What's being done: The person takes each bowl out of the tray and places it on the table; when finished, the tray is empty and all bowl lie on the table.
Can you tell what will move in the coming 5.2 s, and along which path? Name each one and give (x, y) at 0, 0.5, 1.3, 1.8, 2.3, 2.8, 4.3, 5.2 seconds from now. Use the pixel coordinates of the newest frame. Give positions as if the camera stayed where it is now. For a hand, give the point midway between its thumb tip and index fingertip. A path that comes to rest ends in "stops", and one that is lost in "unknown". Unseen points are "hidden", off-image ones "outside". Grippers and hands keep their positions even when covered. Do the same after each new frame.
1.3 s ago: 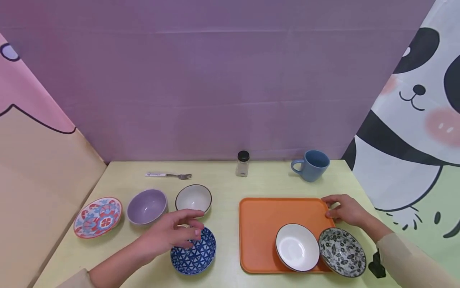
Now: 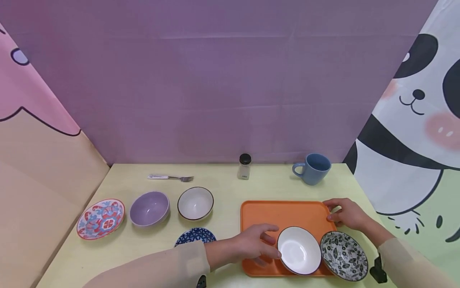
white bowl with dark rim: (299, 250) (299, 251) (299, 251) (298, 253) (301, 254) (299, 253) (241, 228) (187, 234)
left hand: (272, 239) (277, 241) (276, 244) (275, 247) (276, 247) (276, 242) (217, 219) (163, 224)

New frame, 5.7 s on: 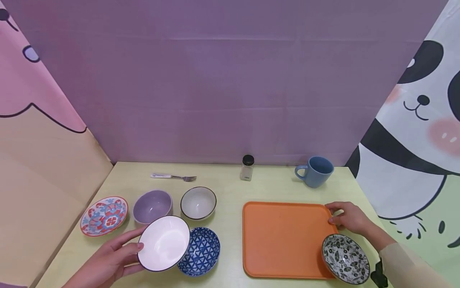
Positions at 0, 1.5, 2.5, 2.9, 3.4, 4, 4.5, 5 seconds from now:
white bowl with dark rim: (164, 243) (142, 256) (149, 255) stops
left hand: (140, 235) (119, 253) unknown

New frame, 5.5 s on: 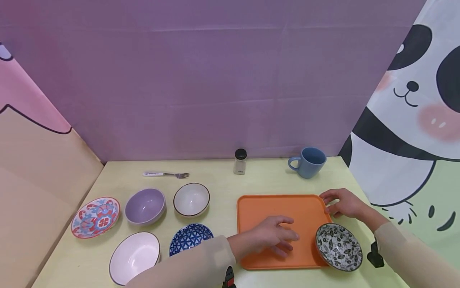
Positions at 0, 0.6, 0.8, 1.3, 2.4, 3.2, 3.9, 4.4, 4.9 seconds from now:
black and white floral bowl: (339, 247) (339, 247) (339, 247) (339, 247) (339, 248) (331, 250) (314, 244) (299, 236) (275, 224)
left hand: (288, 226) (303, 232) (305, 233) (309, 233) (314, 237) (306, 238) (289, 233) (273, 224) (249, 212)

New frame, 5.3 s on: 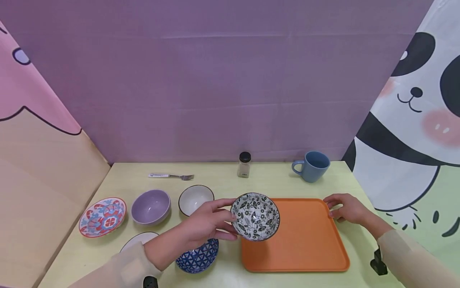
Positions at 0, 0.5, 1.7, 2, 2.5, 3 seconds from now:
black and white floral bowl: (255, 217) (229, 212) (159, 217) (141, 227) (104, 238) hidden
left hand: (231, 208) (205, 204) (134, 215) (115, 226) (79, 245) unknown

